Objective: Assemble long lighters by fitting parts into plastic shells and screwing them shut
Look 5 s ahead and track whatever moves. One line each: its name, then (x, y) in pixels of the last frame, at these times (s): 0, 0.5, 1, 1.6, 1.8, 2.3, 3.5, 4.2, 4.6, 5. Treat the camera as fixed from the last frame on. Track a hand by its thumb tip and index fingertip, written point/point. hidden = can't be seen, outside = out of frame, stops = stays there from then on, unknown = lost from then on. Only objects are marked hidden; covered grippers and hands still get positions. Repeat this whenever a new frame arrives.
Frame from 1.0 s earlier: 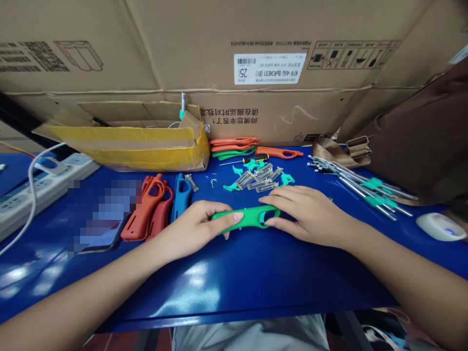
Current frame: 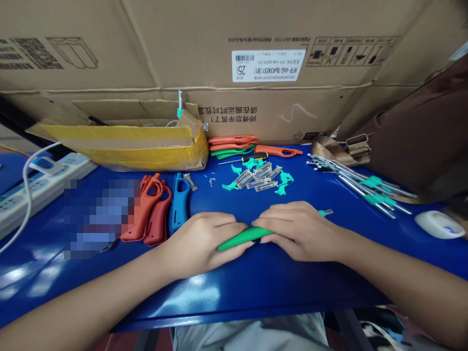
green long lighter: (252, 233) (253, 220) (250, 208) (239, 197) (244, 205) (241, 207) (254, 211) (253, 215) (254, 214) (259, 214)
left hand: (248, 247)/(251, 236) (240, 234)/(246, 222) (234, 218)/(236, 211) (225, 207)/(222, 205) (233, 217)/(229, 219) (241, 216)/(230, 225) (238, 221)/(240, 210) (233, 225)/(234, 213) (235, 224)/(234, 216) (243, 229)/(240, 213)
right hand: (264, 239)/(254, 231) (272, 220)/(267, 219) (265, 219)/(261, 206) (287, 189)/(287, 190) (269, 204)/(268, 203) (268, 209)/(262, 206) (283, 207)/(285, 216) (279, 200)/(284, 203) (279, 197)/(281, 203) (278, 176)/(275, 176)

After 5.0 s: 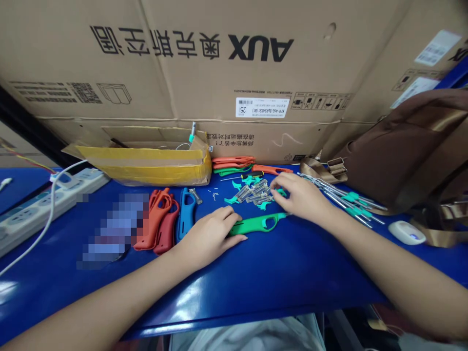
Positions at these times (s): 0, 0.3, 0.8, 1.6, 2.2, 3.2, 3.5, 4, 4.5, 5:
black and yellow screwdriver: (247, 175) (247, 175) (247, 169) (264, 182) (278, 191) (279, 193) (279, 194) (279, 194) (278, 193) (281, 195)
left hand: (244, 239)/(241, 224) (239, 238)/(240, 224) (239, 239)/(241, 227) (248, 246)/(247, 227) (243, 221)/(249, 226) (249, 219)/(244, 232) (249, 219)/(244, 232) (249, 219)/(244, 232) (249, 220)/(245, 230) (251, 230)/(247, 231)
right hand: (274, 191)/(271, 192) (262, 175)/(254, 170) (255, 171)/(252, 168) (268, 174)/(268, 175) (287, 174)/(284, 183) (289, 175)/(287, 185) (289, 176)/(286, 185) (290, 176)/(286, 185) stops

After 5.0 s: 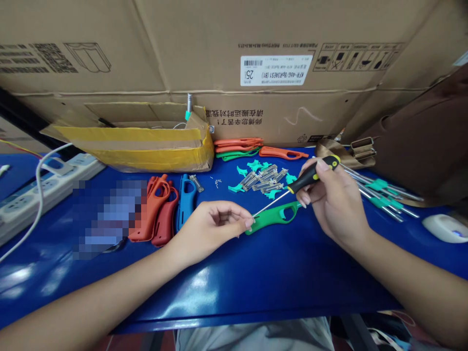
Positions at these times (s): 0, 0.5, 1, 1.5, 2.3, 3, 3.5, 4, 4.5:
black and yellow screwdriver: (299, 184) (304, 188) (304, 188) (305, 187) (305, 187) (302, 190) (313, 184) (291, 204) (293, 207)
left hand: (258, 224)/(253, 224) (256, 227)/(254, 230) (259, 225)/(254, 226) (259, 225)/(256, 216) (260, 228)/(256, 217) (257, 228)/(256, 217) (254, 239)/(255, 215) (259, 245)/(261, 221) (258, 245)/(261, 222)
right hand: (316, 160)/(306, 171) (322, 163)/(312, 171) (323, 162)/(311, 170) (324, 163)/(313, 171) (324, 161)/(314, 169) (318, 167)/(309, 173) (336, 156)/(324, 162) (300, 188)/(292, 188) (304, 195)/(296, 191)

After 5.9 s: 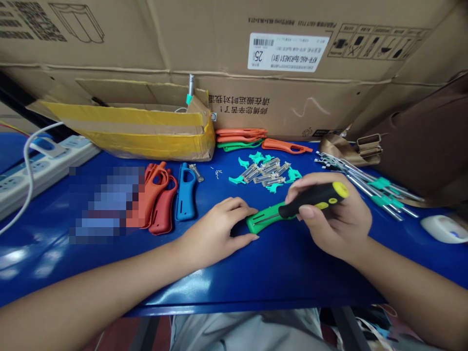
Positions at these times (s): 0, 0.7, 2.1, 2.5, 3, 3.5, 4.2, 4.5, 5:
black and yellow screwdriver: (294, 207) (292, 217) (295, 216) (290, 214) (290, 210) (295, 222) (294, 214) stops
right hand: (295, 208)/(297, 188) (285, 226)/(304, 186) (300, 223)/(296, 192) (295, 221)/(296, 183) (287, 217)/(289, 183) (288, 232)/(283, 202) (298, 222)/(296, 182) (303, 220)/(303, 180) (289, 223)/(293, 182)

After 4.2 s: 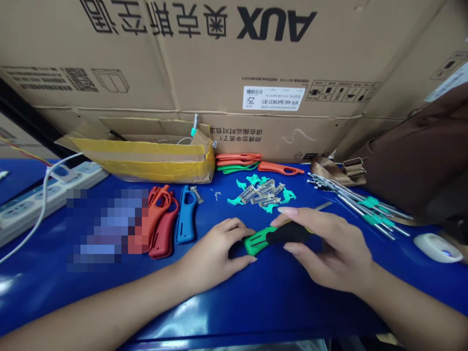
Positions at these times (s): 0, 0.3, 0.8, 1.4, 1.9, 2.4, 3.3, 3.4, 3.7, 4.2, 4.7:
black and yellow screwdriver: (284, 235) (280, 235) (282, 234) (278, 226) (281, 232) (279, 226) (279, 226) (279, 232) (279, 243) (278, 242) (278, 230)
right hand: (289, 243)/(281, 208) (294, 241)/(286, 207) (282, 244)/(280, 207) (289, 232)/(282, 199) (283, 237)/(282, 209) (294, 232)/(292, 186) (286, 232)/(281, 198) (282, 238)/(277, 206) (279, 257)/(270, 223) (291, 257)/(276, 219) (292, 239)/(280, 203)

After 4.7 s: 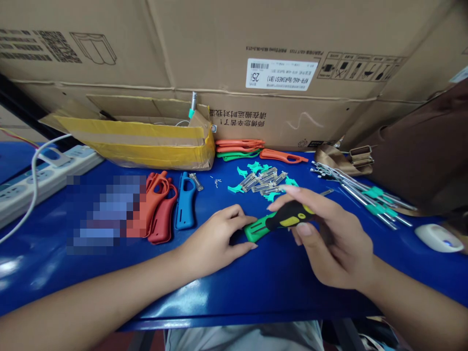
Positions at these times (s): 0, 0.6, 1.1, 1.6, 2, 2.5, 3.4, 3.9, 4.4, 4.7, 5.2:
green long lighter: (273, 221) (272, 220) (273, 221) (273, 221) (273, 222) (273, 222) (273, 222) (274, 221) (273, 222) (275, 224) (279, 229)
black and yellow screwdriver: (282, 217) (283, 229) (284, 221) (284, 224) (281, 224) (281, 220) (283, 231) (285, 241) (281, 231) (283, 227) (285, 228)
left hand: (256, 245)/(261, 223) (256, 244)/(261, 224) (256, 245)/(261, 223) (256, 246)/(261, 222) (256, 245)/(261, 224) (256, 246)/(259, 227) (259, 244)/(258, 230) (259, 245)/(258, 233) (260, 245)/(258, 230) (261, 248)/(260, 232) (262, 251)/(262, 232)
right hand: (296, 227)/(287, 188) (285, 242)/(277, 206) (294, 233)/(290, 184) (294, 233)/(285, 191) (292, 235)/(278, 201) (290, 230)/(277, 201) (278, 243)/(276, 221) (277, 255)/(271, 233) (277, 251)/(269, 219) (286, 235)/(273, 218) (287, 236)/(277, 216)

